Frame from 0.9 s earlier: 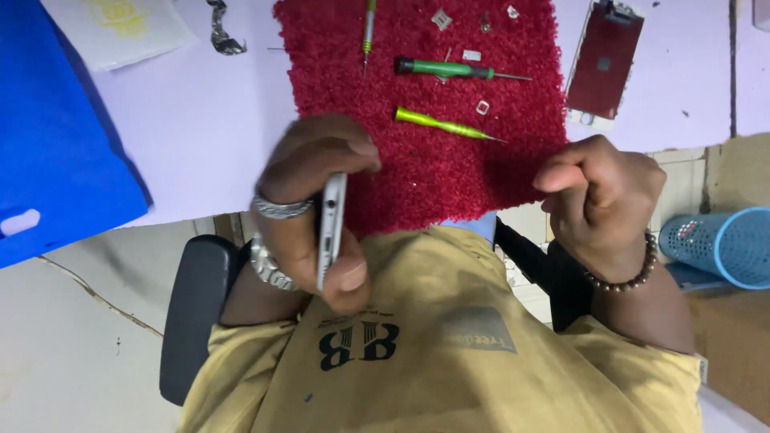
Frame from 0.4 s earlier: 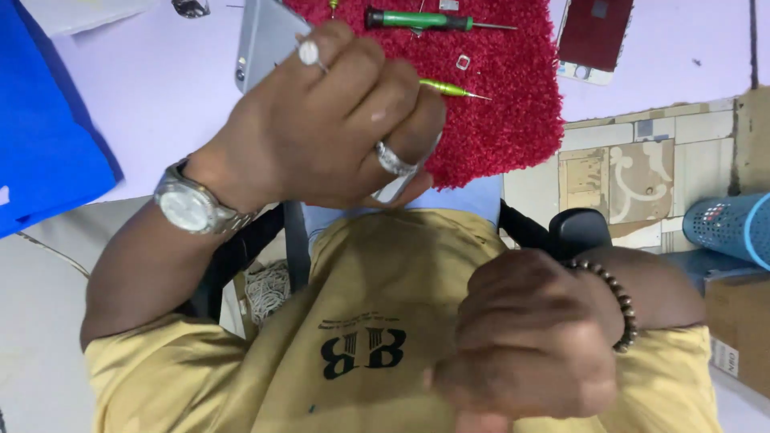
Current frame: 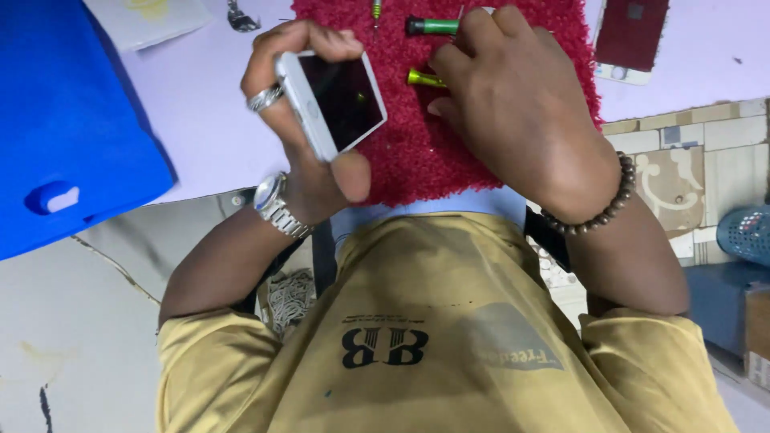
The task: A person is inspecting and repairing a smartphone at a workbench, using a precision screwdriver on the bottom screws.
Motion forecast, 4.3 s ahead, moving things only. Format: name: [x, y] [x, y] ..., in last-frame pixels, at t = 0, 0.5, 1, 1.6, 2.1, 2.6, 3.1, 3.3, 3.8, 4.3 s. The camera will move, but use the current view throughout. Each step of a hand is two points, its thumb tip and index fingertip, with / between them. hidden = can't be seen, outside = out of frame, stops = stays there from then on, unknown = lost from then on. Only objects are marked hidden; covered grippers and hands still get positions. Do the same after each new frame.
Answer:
white smartphone: [334, 102] [308, 100] [443, 158] [440, 169] [410, 131] [399, 168] [398, 192] [396, 180] [390, 185] [391, 168]
left hand: [363, 208]/[310, 48] [205, 163]/[238, 32] [348, 113]/[466, 118] [366, 126]/[477, 138] [336, 102]/[453, 121] [320, 148]/[450, 150] [310, 183]/[440, 193] [312, 173]/[442, 166] [311, 173]/[441, 190] [319, 138]/[451, 149]
right hand: [436, 104]/[457, 70] [361, 169]/[348, 9] [477, 138]/[433, 100] [494, 185]/[435, 95] [503, 113]/[486, 10] [486, 141]/[471, 121] [471, 202]/[457, 157] [445, 180]/[432, 137] [437, 167]/[433, 163] [435, 123]/[432, 135]

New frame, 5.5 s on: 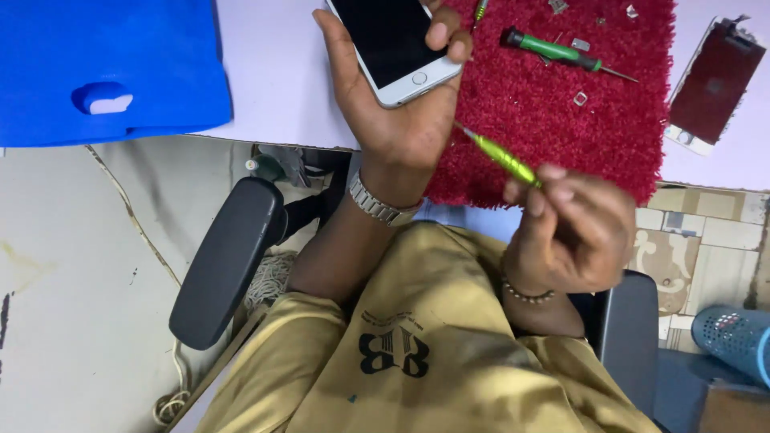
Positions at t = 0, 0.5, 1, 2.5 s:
white smartphone: [391, 36] [389, 58] stops
metallic yellow-green precision screwdriver: [507, 160] [469, 164] stops
left hand: [322, 16]/outside [340, 39]/[398, 26] [343, 36]/[402, 20] [346, 39]/[402, 27]
right hand: [547, 194]/[566, 190] [483, 190]/[483, 203] [482, 183]/[479, 196] [477, 182]/[521, 154]

